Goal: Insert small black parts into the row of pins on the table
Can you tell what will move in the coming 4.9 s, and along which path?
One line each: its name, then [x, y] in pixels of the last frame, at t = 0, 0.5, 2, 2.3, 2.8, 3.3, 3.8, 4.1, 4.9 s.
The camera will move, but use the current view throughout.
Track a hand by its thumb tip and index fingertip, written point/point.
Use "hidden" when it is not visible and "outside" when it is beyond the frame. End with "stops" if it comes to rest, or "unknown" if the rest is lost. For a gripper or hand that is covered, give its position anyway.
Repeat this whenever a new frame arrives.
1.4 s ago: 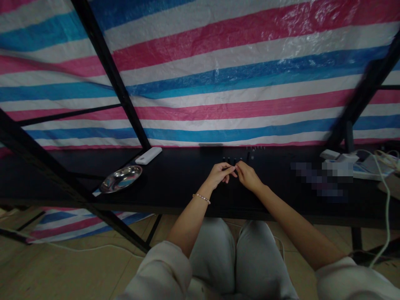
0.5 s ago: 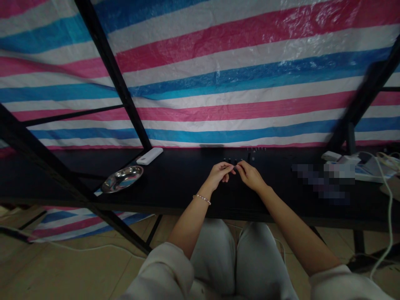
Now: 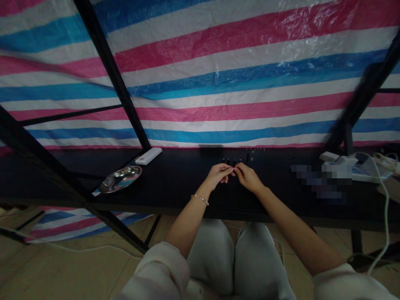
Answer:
small black cylindrical part: [234, 169] [216, 167] [218, 163] stops
small black cylindrical part: [248, 156] [248, 156] [248, 156] [248, 156] [248, 156] [248, 156] [248, 154] [249, 154] [259, 156]
left hand: [233, 169]/[233, 170] [221, 169]/[220, 168] [220, 172]/[216, 172] [214, 170]/[213, 172] [214, 172]/[214, 174] [214, 173]/[214, 175] [214, 173]/[214, 175] [215, 173]/[214, 176] [220, 170]/[220, 173]
right hand: [235, 170]/[234, 172] [240, 167]/[239, 167] [243, 165]/[242, 166] [244, 166]/[242, 167] [250, 161]/[249, 163] [255, 157]/[261, 152] [244, 157]/[249, 153] [247, 157]/[248, 156] [258, 160]/[258, 154]

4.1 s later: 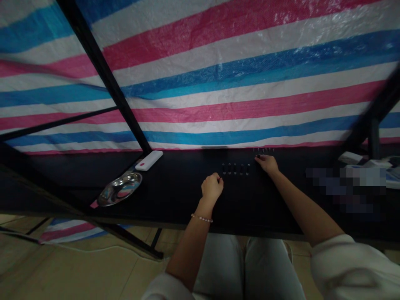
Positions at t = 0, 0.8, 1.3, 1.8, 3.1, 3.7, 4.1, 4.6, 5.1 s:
small black cylindrical part: [258, 157] [272, 162] [239, 183] [239, 183] [245, 183] [246, 182] [246, 182] [241, 183] hidden
left hand: [221, 180]/[220, 182] [226, 177]/[227, 179] [237, 177]/[240, 182] [237, 180]/[239, 182] [241, 187]/[243, 189] [242, 188]/[244, 189] [242, 187]/[244, 189] [243, 186]/[242, 189] [243, 187]/[239, 191]
right hand: [255, 158]/[256, 158] [269, 164]/[268, 156] [248, 179]/[236, 167] [249, 180]/[237, 167] [251, 175]/[245, 166] [250, 175]/[245, 167] [249, 178]/[242, 167] [245, 181]/[235, 173] [242, 183]/[233, 177]

